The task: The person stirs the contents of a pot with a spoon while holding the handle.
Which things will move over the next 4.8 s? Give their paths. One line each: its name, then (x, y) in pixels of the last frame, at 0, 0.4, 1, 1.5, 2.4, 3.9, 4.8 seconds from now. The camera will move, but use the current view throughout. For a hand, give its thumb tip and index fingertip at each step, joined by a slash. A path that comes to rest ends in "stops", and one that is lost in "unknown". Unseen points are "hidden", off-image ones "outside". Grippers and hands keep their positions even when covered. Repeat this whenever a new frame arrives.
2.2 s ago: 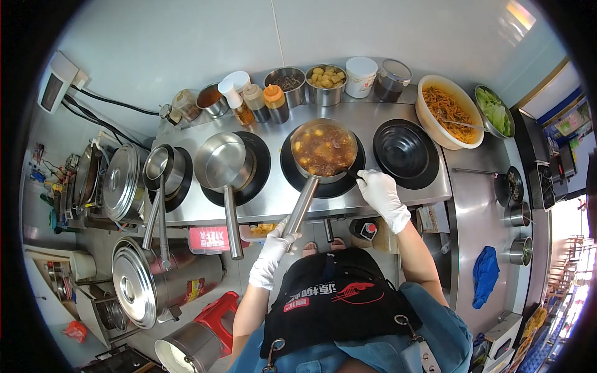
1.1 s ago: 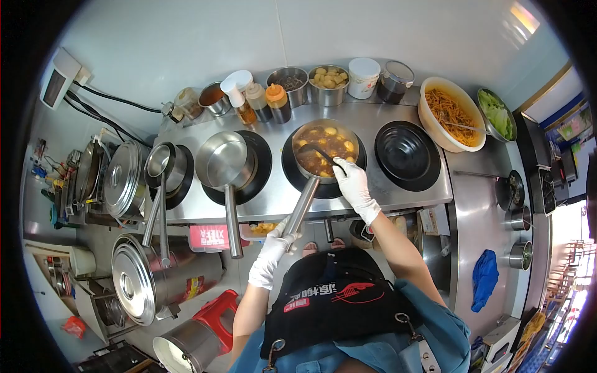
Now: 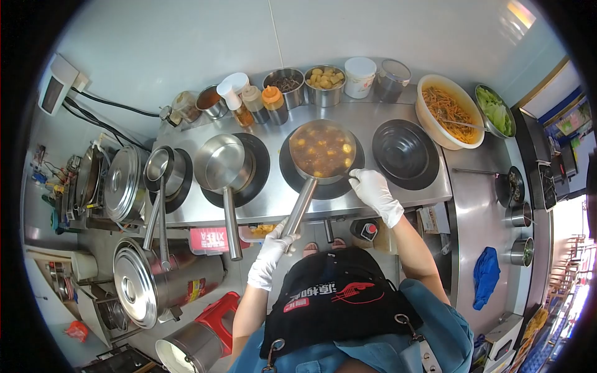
black ladle: (346, 175) (328, 175) (313, 155) (345, 144) (346, 164) (325, 143) (349, 164)
right hand: (352, 181)/(353, 175) (334, 180)/(334, 175) (326, 167)/(326, 160) (363, 166)/(364, 157) (365, 176)/(366, 167) (344, 163)/(345, 154) (367, 175)/(366, 166)

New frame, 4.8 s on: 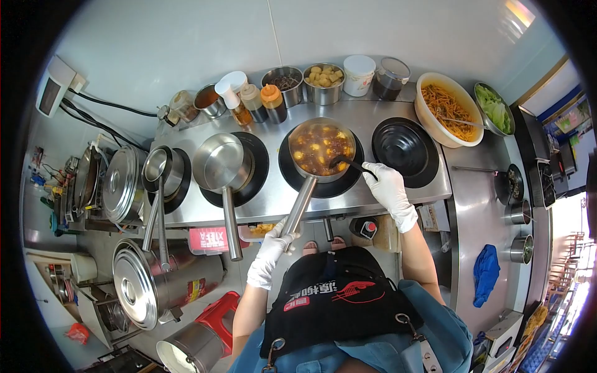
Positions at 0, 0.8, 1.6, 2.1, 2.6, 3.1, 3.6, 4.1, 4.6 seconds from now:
black ladle: (350, 162) (328, 173) (322, 145) (351, 133) (345, 138) (348, 164) (347, 170) (326, 172) (314, 158)
right hand: (367, 174)/(367, 165) (334, 178)/(335, 173) (338, 164)/(339, 154) (366, 156)/(368, 146) (362, 161)/(364, 152) (364, 175)/(364, 167) (356, 176)/(357, 172) (332, 179)/(333, 173) (322, 167)/(324, 160)

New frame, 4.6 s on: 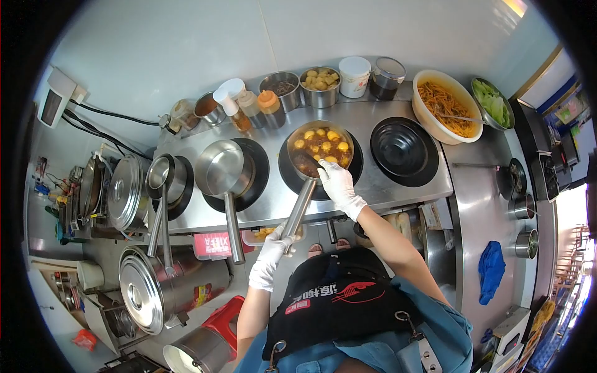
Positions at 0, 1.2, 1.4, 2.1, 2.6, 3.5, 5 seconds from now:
black ladle: (312, 160) (340, 140) (344, 136) (343, 142) (346, 161) (334, 175) (347, 144)

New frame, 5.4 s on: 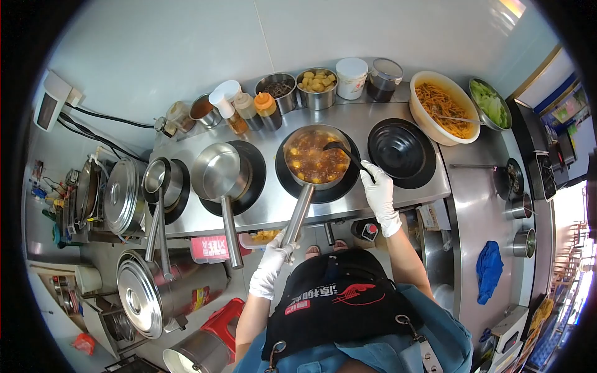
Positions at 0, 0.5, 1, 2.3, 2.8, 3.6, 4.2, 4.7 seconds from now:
black ladle: (346, 151) (349, 145) (348, 151) (350, 169) (330, 174) (322, 143) (348, 140) (346, 139)
right hand: (363, 172)/(365, 163) (368, 169)/(369, 159) (367, 173)/(366, 163) (364, 178)/(361, 171) (342, 178)/(340, 172) (335, 159)/(334, 150) (365, 166)/(365, 156) (366, 165)/(366, 154)

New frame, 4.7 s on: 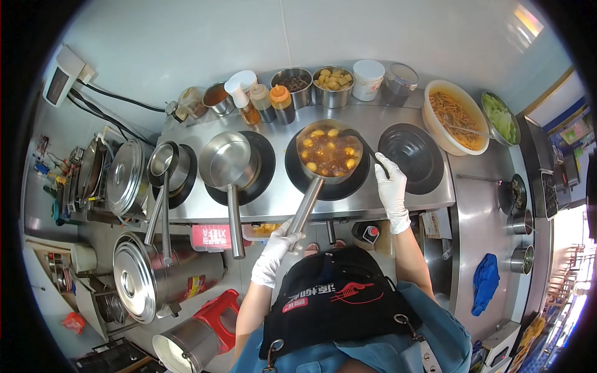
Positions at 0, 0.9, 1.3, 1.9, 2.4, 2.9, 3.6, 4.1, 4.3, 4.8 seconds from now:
black ladle: (360, 139) (362, 141) (364, 142) (366, 142) (369, 143) (365, 146) (358, 167) (342, 170) (330, 169) (320, 152)

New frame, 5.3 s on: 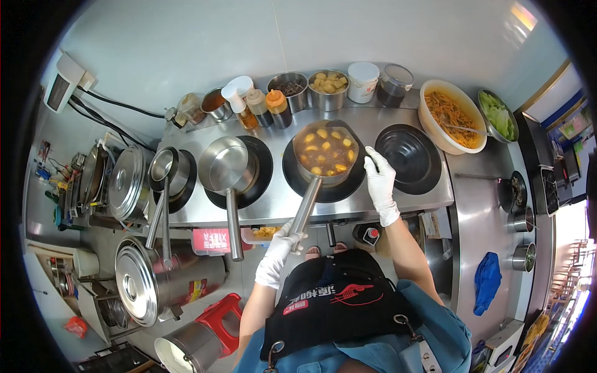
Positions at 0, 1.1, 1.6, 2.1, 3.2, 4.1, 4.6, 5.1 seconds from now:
black ladle: (349, 130) (358, 137) (355, 137) hidden (339, 171) (321, 149) (346, 137) (356, 155)

